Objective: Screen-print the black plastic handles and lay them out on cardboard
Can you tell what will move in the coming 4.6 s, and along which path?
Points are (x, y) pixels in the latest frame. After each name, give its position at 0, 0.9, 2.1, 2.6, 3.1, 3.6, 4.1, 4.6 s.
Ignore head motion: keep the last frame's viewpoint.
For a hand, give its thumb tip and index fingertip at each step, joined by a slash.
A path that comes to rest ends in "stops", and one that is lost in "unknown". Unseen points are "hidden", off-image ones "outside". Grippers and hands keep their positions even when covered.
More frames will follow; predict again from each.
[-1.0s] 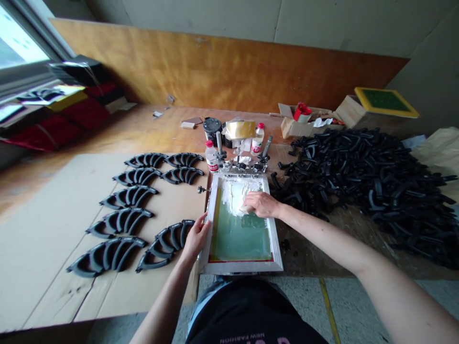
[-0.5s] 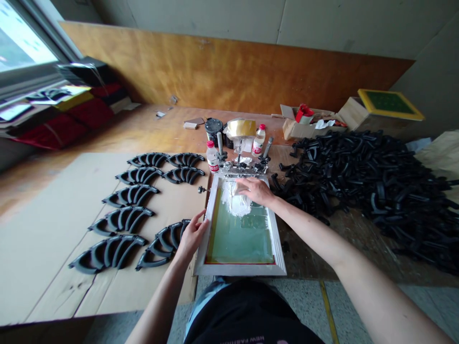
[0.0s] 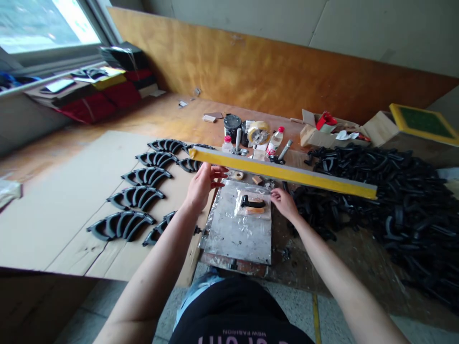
bunch of black plastic handles: (161, 230) (157, 230) (161, 218) (170, 212) (182, 181) (186, 182) stops
black plastic handle: (252, 203) hidden (139, 254) stops
right hand: (271, 196)/(271, 191) (182, 228)/(185, 223) (181, 224)/(180, 218) (186, 220)/(185, 215) (191, 194)/(192, 188) (206, 206)/(203, 203) (293, 199)/(292, 192) (291, 215)/(289, 215)

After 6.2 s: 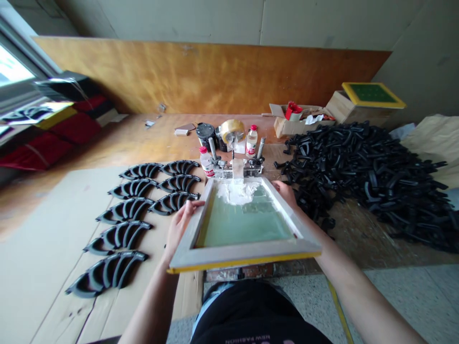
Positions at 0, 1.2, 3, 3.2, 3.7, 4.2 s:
screen printing frame: (241, 218) (242, 228) (235, 179) (235, 179) (237, 182) (242, 227)
small wooden squeegee: (238, 169) (238, 182) (238, 163) (238, 163) (238, 163) (238, 178)
black plastic handle: hidden hidden (286, 207) (276, 203) (238, 207) hidden
left hand: (192, 202)/(203, 204) (207, 220)/(204, 213) (195, 224)/(190, 234) (193, 210)/(193, 216) (183, 179)/(198, 181) (211, 228)/(207, 220)
right hand: (268, 185)/(266, 179) (239, 187)/(233, 175) (286, 212)/(283, 211) (273, 208)/(269, 204) (244, 212)/(239, 206) (242, 184)/(239, 175)

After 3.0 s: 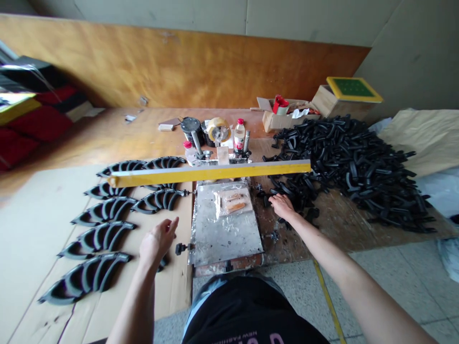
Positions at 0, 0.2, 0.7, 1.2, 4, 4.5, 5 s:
screen printing frame: (215, 172) (215, 172) (221, 175) (230, 221) (229, 176) (231, 206) (231, 219)
small wooden squeegee: (223, 156) (223, 156) (223, 156) (223, 172) (225, 157) (225, 157) (225, 188)
black plastic handle: (273, 199) (261, 195) (223, 201) hidden (139, 256) stops
left hand: (180, 220)/(175, 230) (176, 206)/(177, 212) (160, 173)/(179, 175) (197, 223)/(194, 215) (164, 216)/(167, 225) (165, 197)/(184, 196) (196, 224)/(194, 217)
right hand: (274, 204)/(270, 203) (261, 200)/(257, 197) (231, 205)/(227, 200) (229, 178)/(226, 169) (245, 203)/(237, 199) (250, 188)/(248, 189) (231, 192)/(227, 192)

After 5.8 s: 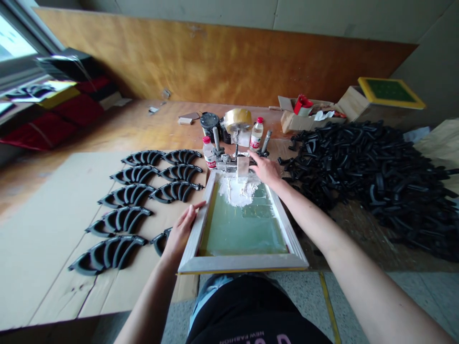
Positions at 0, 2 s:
left hand: (196, 207)/(202, 203) (192, 197)/(203, 196)

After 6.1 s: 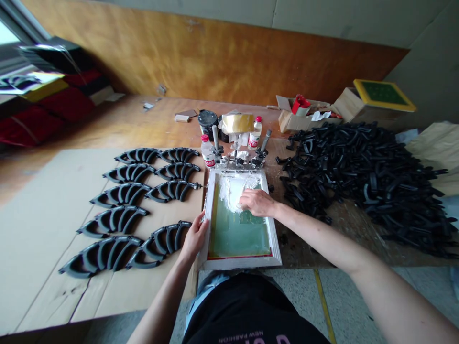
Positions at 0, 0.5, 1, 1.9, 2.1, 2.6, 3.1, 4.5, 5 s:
screen printing frame: (240, 219) (239, 220) (250, 177) (235, 172) stops
small wooden squeegee: (243, 199) (241, 182) (245, 156) stops
black plastic handle: (179, 234) (179, 234) (177, 234) (175, 234) (175, 233) (179, 231) (184, 222) (183, 212) (183, 212)
black plastic handle: (171, 238) (171, 238) (171, 238) (171, 238) (171, 238) (172, 236) (177, 225) (173, 212) (173, 212)
black plastic handle: (162, 242) (162, 242) (162, 242) (162, 242) (162, 242) (163, 241) (168, 230) (164, 213) (164, 213)
black plastic handle: (151, 248) (151, 248) (151, 248) (151, 248) (151, 248) (139, 254) (154, 238) (155, 217) (155, 217)
black plastic handle: (139, 260) (139, 260) (139, 260) (139, 260) (139, 260) (130, 267) (144, 251) (145, 222) (145, 222)
black plastic handle: hidden hidden (242, 200) (140, 282) (156, 279) (140, 282) stops
black plastic handle: hidden hidden hidden hidden hidden hidden hidden (328, 253) (326, 241)
left hand: (208, 220)/(205, 213) (206, 217)/(204, 211) (187, 173)/(198, 168) (131, 279)/(141, 297) (141, 270)/(142, 271) (157, 252)/(155, 251) (167, 242)/(164, 241) unknown
right hand: (244, 203)/(242, 206) (239, 189)/(234, 180) (260, 188)/(259, 186) (175, 244)/(175, 239) (171, 246)/(173, 239) (172, 244)/(176, 238) (176, 237)/(180, 233) (243, 214)/(239, 211) (324, 249)/(317, 242)

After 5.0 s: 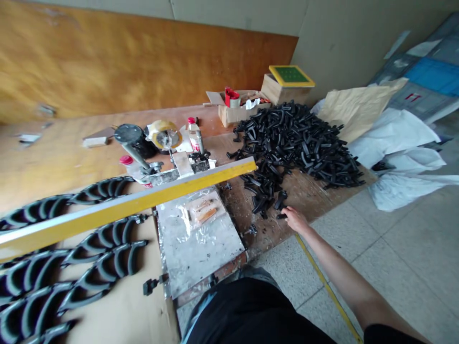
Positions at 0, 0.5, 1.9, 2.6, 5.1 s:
screen printing frame: (151, 199) (151, 199) (188, 240) (197, 234) (184, 234)
small wooden squeegee: (182, 164) (182, 164) (182, 164) (194, 214) (186, 170)
black plastic handle: (284, 214) (266, 191) hidden hidden hidden
right hand: (288, 220)/(281, 217) (269, 197)/(260, 188) unknown

